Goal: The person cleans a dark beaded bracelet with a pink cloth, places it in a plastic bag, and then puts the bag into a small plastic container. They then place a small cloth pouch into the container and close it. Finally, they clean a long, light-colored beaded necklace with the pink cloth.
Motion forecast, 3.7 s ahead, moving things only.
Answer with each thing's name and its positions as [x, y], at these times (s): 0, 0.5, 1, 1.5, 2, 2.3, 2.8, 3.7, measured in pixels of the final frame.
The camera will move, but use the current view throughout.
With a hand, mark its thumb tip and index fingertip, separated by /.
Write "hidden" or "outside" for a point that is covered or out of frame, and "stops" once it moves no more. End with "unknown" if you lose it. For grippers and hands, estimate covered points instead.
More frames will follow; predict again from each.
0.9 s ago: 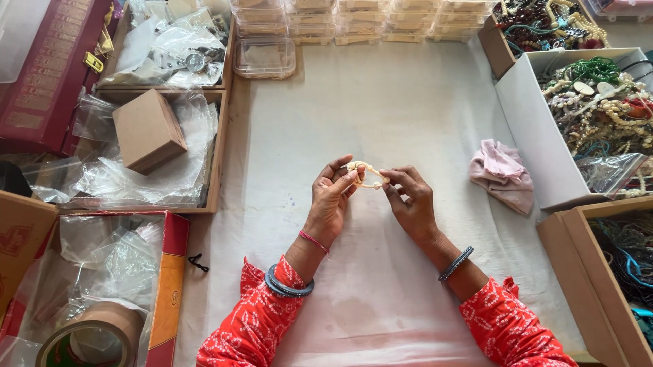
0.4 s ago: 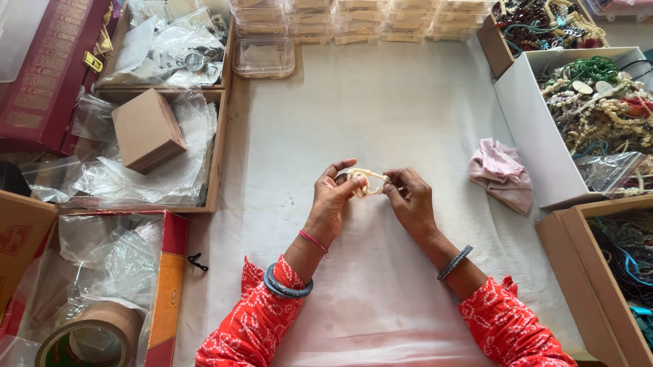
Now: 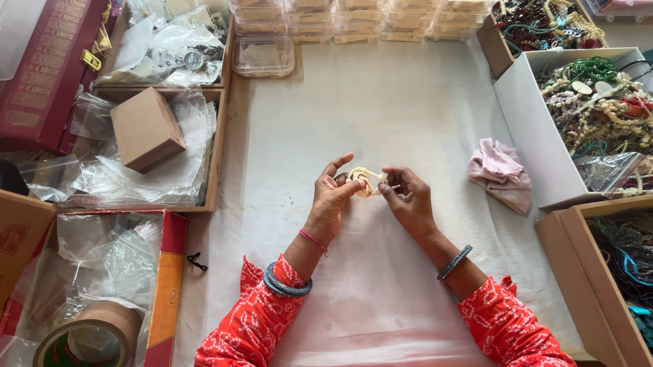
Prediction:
cream beaded necklace: [364, 180] [366, 182] [367, 183] [368, 186] [371, 187] [377, 175] [370, 174] [368, 173]
left hand: [363, 184]/[352, 156] [361, 176]/[355, 162] [372, 192]/[369, 161] [369, 191]/[367, 160] [365, 188]/[362, 167] [374, 175]/[371, 167] [358, 167]/[361, 156] [365, 186]/[361, 158]
right hand: [383, 183]/[383, 172] [381, 190]/[378, 182] [377, 190]/[375, 178] [370, 199]/[372, 165] [372, 197]/[370, 173] [378, 183]/[378, 168] [389, 172]/[387, 160] [383, 176]/[381, 167]

